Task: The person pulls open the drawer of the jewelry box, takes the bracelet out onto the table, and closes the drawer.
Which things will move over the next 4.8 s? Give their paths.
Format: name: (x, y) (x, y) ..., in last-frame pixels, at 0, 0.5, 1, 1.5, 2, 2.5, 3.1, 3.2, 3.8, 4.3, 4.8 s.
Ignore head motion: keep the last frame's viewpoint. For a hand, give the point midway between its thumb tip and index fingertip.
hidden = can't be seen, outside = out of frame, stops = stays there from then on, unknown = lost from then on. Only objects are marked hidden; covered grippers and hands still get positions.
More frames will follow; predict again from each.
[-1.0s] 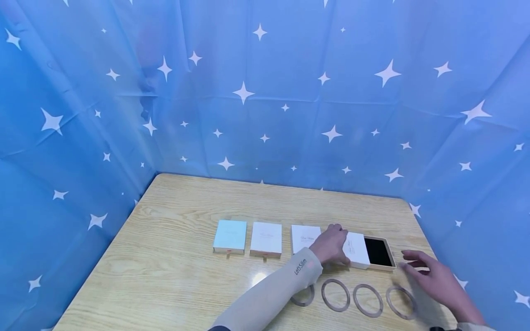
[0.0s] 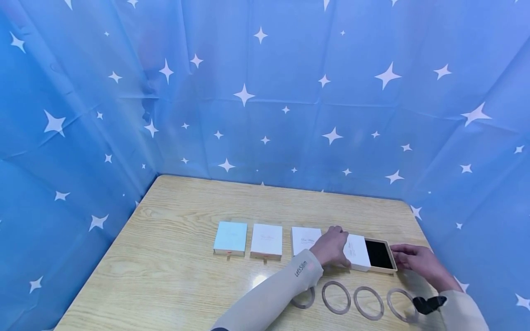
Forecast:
right hand: (402, 252) (399, 255) (394, 254) (390, 253) (382, 253) (376, 252) (374, 249) (374, 246) (371, 238) (369, 241) (372, 245)

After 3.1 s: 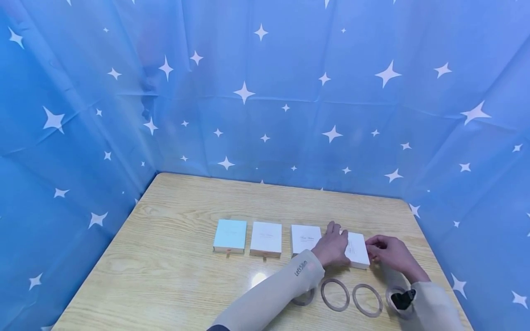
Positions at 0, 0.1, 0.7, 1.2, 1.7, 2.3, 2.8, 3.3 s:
left hand: (356, 249) (357, 249) (354, 250) (352, 253) (348, 256) (343, 246) (347, 237) (347, 236)
right hand: (373, 247) (373, 244) (370, 236) (368, 239) (371, 243) (372, 251) (370, 257) (370, 258)

